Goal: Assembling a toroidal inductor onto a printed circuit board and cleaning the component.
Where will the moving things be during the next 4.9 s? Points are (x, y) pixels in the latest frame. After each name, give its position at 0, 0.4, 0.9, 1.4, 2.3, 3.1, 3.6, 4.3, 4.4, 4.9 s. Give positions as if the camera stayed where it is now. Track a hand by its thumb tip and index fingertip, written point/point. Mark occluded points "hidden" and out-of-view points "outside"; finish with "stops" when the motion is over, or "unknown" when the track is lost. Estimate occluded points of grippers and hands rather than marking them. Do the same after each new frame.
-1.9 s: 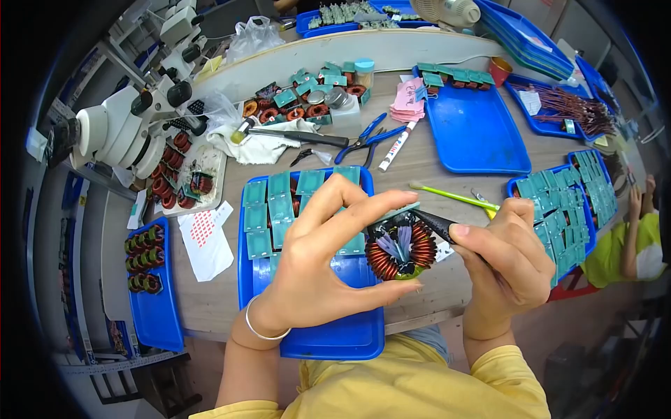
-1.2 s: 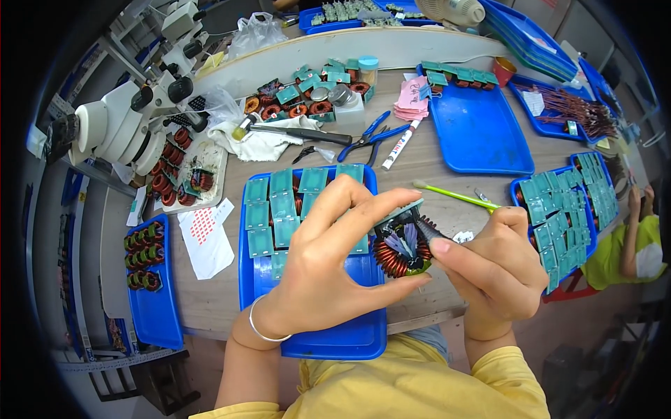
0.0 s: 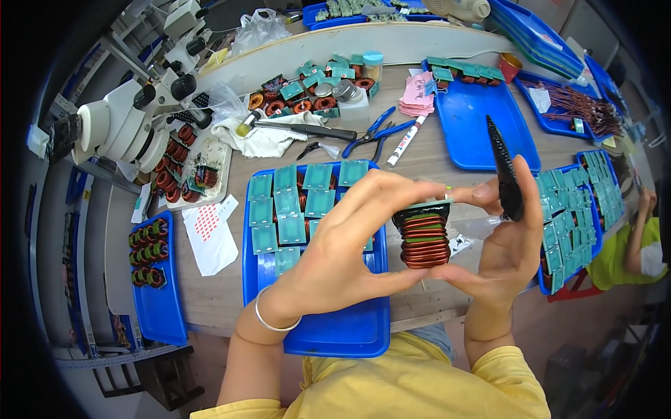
copper toroidal inductor on green circuit board: (424, 234) (420, 220) (427, 220) (414, 206) (406, 198) (395, 197) (380, 186) (340, 173) (339, 187) (324, 201)
black pointed hand tool: (504, 170) (494, 157) (505, 162) (472, 157) (457, 147) (434, 144) (421, 138) (430, 89) (418, 90) (412, 95)
left hand: (417, 271)/(433, 191) (415, 264)/(408, 175) (416, 264)/(412, 178) (403, 244)/(395, 176) (406, 229)/(398, 154) (408, 226)/(401, 165) (397, 213)/(390, 158) (365, 221)/(305, 99) (367, 240)/(290, 102) (361, 263)/(266, 107)
right hand: (418, 277)/(514, 156) (423, 278)/(502, 144) (423, 265)/(510, 147) (418, 245)/(480, 145) (417, 222)/(461, 134) (407, 214)/(440, 133) (395, 203)/(425, 130) (377, 217)/(437, 74) (364, 232)/(434, 71) (360, 244)/(416, 74)

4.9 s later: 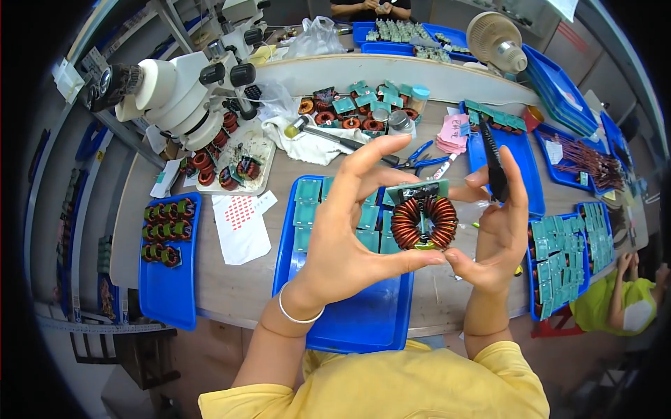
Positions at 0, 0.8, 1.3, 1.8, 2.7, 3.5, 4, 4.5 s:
copper toroidal inductor on green circuit board: (423, 218) (430, 232) (437, 239) (447, 247) (452, 252) (442, 222) (449, 229) (452, 231)
black pointed hand tool: (494, 161) (514, 172) (531, 186) (539, 194) (533, 202) (497, 176) (506, 185) (515, 196)
right hand: (434, 253)/(499, 149) (446, 262)/(522, 156) (441, 270)/(538, 172) (446, 277)/(547, 180) (446, 282)/(546, 189) (439, 266)/(503, 167) (444, 261)/(510, 176) (442, 265)/(518, 189)

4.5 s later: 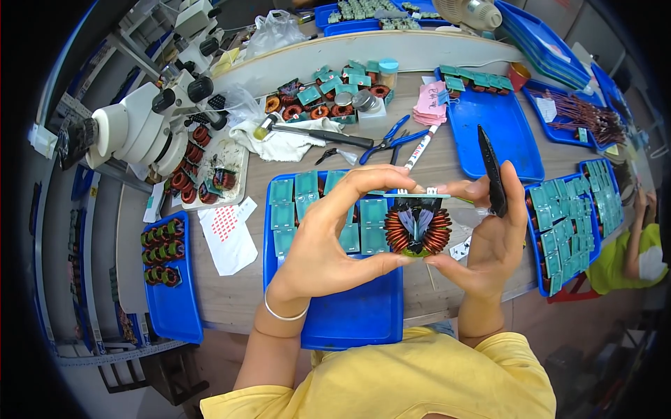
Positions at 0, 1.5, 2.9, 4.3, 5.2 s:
copper toroidal inductor on green circuit board: (417, 224) (334, 274) (163, 274) (151, 278) (151, 278)
copper toroidal inductor on green circuit board: hidden hidden (314, 257) (318, 263) (329, 260)
black pointed hand tool: (493, 172) (440, 176) (475, 197) (426, 248) (434, 227)
left hand: (406, 264)/(404, 184) (330, 296)/(318, 268) (164, 274)/(150, 261) (323, 281)/(312, 253) (337, 279)/(315, 244)
right hand: (413, 262)/(495, 163) (419, 245)/(446, 160) (464, 221)/(477, 186) (423, 269)/(428, 240) (429, 256)/(438, 221)

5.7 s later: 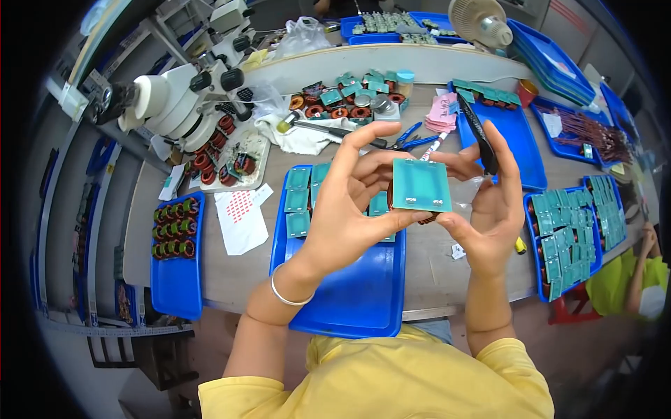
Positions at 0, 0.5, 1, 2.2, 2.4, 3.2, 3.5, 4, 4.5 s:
copper toroidal inductor on green circuit board: (420, 189) (439, 202) (432, 198) (439, 211) (435, 208) (419, 198) (417, 205) (412, 216) (408, 217)
black pointed hand tool: (479, 136) (499, 134) (494, 150) (507, 166) (501, 160) (475, 137) (480, 143) (464, 210) (452, 206)
left hand: (423, 222)/(393, 125) (432, 242)/(433, 161) (419, 235)/(422, 153) (423, 252)/(431, 171) unknown
right hand: (429, 217)/(486, 122) (466, 183)/(501, 123) (422, 237)/(501, 139) (426, 246)/(520, 157) unknown

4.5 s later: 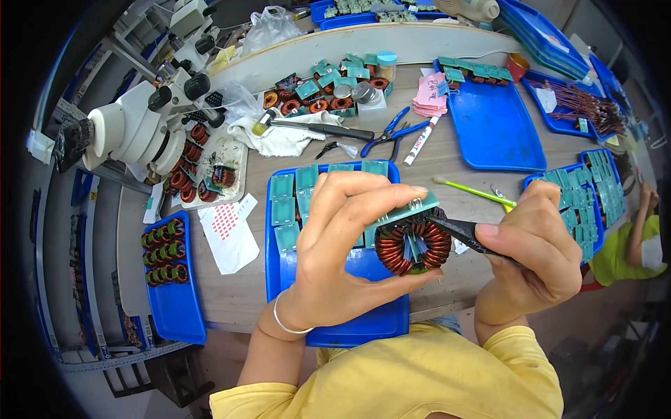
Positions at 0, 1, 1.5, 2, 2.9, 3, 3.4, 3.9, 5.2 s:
copper toroidal inductor on green circuit board: (412, 238) (414, 236) (409, 231) (430, 240) (439, 238) (440, 242) (442, 229) (442, 233) (451, 232)
black pointed hand tool: (467, 234) (464, 230) (460, 242) (486, 163) (479, 155) (482, 157) (494, 151) (506, 156) (522, 151)
left hand: (426, 269)/(414, 196) (423, 261)/(420, 189) (422, 257)/(412, 184) (426, 280)/(406, 192) (424, 274)/(408, 191) (424, 277)/(411, 194) (420, 264)/(413, 193) (424, 261)/(411, 160) (427, 282)/(411, 185)
right hand: (475, 261)/(484, 227) (475, 254)/(481, 224) (472, 256)/(479, 235) (423, 293)/(492, 145) (431, 267)/(485, 144) (433, 265)/(489, 145) (449, 252)/(501, 136) (437, 253)/(516, 146) (453, 259)/(531, 143)

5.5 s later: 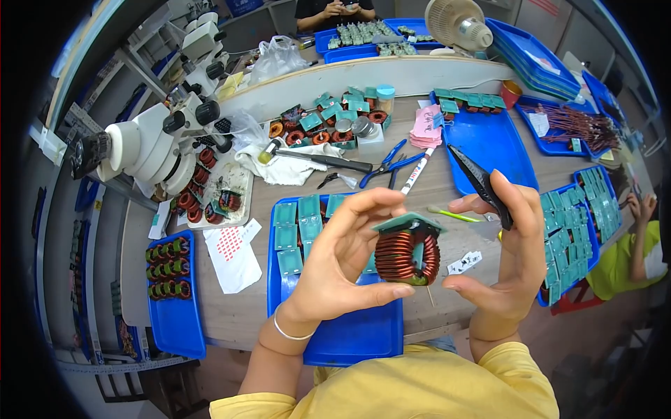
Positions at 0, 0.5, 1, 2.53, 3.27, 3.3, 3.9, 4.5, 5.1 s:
copper toroidal inductor on green circuit board: (408, 251) (411, 253) (427, 240) (156, 312) stops
copper toroidal inductor on green circuit board: (289, 262) (289, 262) (289, 262) (289, 262) (290, 262) (290, 264) (273, 286) (439, 225) (433, 227)
black pointed hand tool: (482, 185) (460, 192) (473, 165) (437, 190) (440, 200) (441, 204) (423, 211) (501, 167) (503, 165)
left hand: (411, 299)/(397, 201) (407, 298)/(406, 212) (420, 274)/(413, 198) (164, 317)/(149, 298) (293, 276)/(286, 259) (293, 276)/(285, 259) (267, 288)/(263, 273) (435, 264)/(427, 177) (420, 270)/(410, 182)
right hand: (430, 284)/(488, 180) (416, 288)/(464, 186) (424, 258)/(482, 156) (436, 211)/(442, 185) (436, 223)/(444, 195) (435, 224)/(443, 196) (420, 233)/(422, 202) (436, 261)/(512, 153) (433, 261)/(512, 151)

